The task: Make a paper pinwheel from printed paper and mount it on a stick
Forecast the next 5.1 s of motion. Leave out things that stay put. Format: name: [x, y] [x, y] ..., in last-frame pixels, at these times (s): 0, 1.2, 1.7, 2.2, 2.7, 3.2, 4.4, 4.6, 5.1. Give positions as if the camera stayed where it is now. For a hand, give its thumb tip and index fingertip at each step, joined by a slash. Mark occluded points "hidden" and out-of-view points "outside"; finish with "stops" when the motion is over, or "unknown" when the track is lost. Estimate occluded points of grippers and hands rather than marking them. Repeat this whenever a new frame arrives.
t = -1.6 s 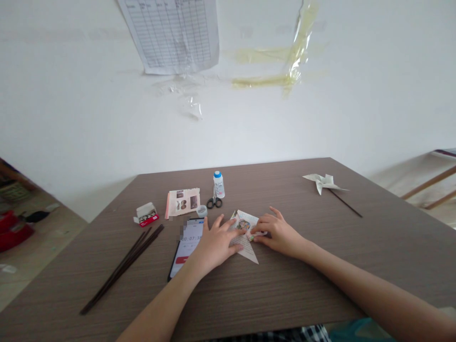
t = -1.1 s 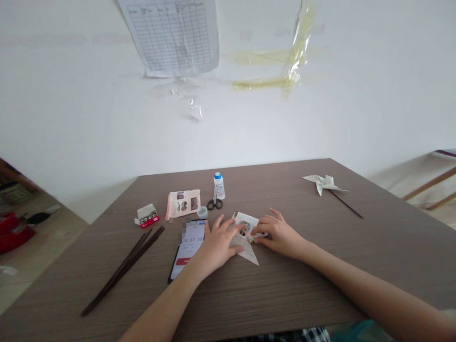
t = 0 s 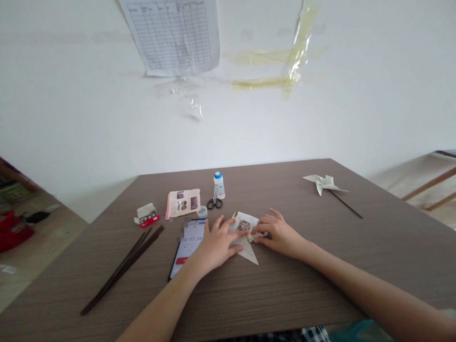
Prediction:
left hand: [237, 248]/[248, 233] [236, 246]/[244, 231] [236, 246]/[244, 225] [236, 247]/[246, 235] [236, 247]/[247, 234] [233, 241]/[237, 225] [243, 241]/[248, 228] stops

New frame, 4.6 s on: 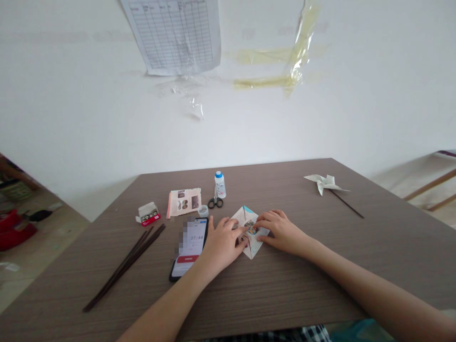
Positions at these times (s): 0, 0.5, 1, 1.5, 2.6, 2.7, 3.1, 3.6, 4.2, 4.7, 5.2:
glue bottle with blue top: [220, 185] [220, 185] [220, 185] [220, 185] [220, 185] [218, 184] [220, 184] [241, 184] [262, 199] [261, 205] [263, 208]
left hand: [245, 239]/[249, 231] [244, 240]/[249, 228] [244, 240]/[250, 230] [242, 239]/[242, 224] [235, 244]/[238, 228] [234, 243]/[238, 228] [235, 243]/[237, 229] [236, 244]/[238, 228] [237, 242]/[240, 227] [238, 243]/[240, 227] [243, 247]/[244, 230]
right hand: [257, 236]/[251, 231] [260, 235]/[248, 231] [260, 236]/[249, 231] [260, 238]/[249, 227] [214, 194]/[216, 177] [213, 194]/[215, 178] [216, 189]/[219, 179] [234, 188]/[240, 180] [258, 200]/[264, 195] [260, 213]/[255, 203] [253, 215]/[259, 216]

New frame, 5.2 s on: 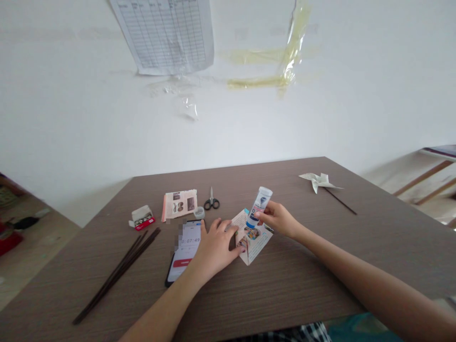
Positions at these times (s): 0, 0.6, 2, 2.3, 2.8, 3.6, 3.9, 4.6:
printed paper square folded into a pinwheel: [249, 236] [250, 238] [245, 234] [236, 234] stops
glue bottle with blue top: [259, 208] [251, 218] [263, 202] [255, 195] [225, 186] [216, 185] stops
left hand: [239, 248]/[240, 231] [242, 248]/[242, 231] [236, 247]/[238, 232] [226, 247]/[229, 230] [222, 249]/[227, 230] [221, 247]/[226, 229] [221, 248]/[226, 230] [228, 244]/[229, 231]
right hand: [249, 216]/[255, 216] [243, 230]/[252, 225] [259, 210]/[253, 195] [254, 200]/[249, 193] [223, 189]/[218, 185] [217, 189]/[209, 187] [219, 189]/[210, 187] [247, 240]/[239, 239]

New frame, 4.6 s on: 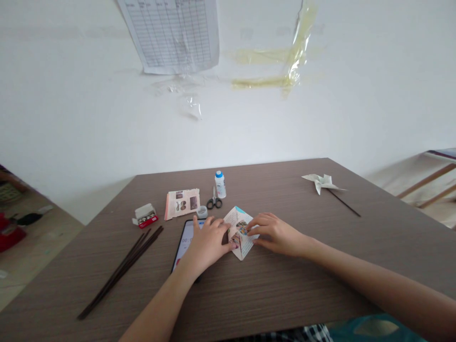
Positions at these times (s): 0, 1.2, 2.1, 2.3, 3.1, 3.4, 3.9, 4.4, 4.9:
left hand: [233, 244]/[234, 230] [238, 243]/[239, 229] [240, 245]/[240, 229] [239, 244]/[239, 228] [241, 246]/[241, 231] stops
right hand: [252, 240]/[244, 239] [250, 250]/[247, 243] [254, 239]/[249, 245] [252, 240]/[250, 244] [251, 231]/[249, 236] [251, 234]/[249, 227] [254, 240]/[254, 244] [253, 233]/[250, 235] [252, 234]/[253, 238]

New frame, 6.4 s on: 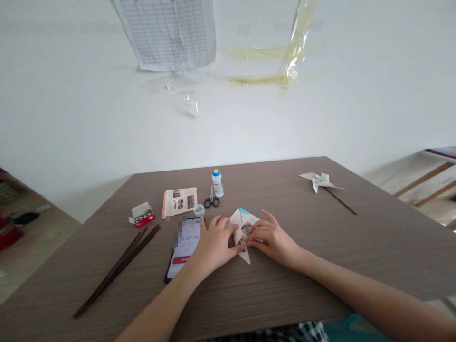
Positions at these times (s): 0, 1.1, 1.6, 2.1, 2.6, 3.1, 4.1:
left hand: [239, 247]/[239, 230] [243, 248]/[245, 230] [245, 250]/[246, 235] [245, 251]/[248, 237] [245, 251]/[247, 235] [244, 250]/[247, 230] [245, 252]/[247, 235]
right hand: [248, 241]/[246, 247] [250, 231]/[246, 232] [251, 232]/[249, 233] [252, 233]/[252, 235] [251, 241]/[249, 243] stops

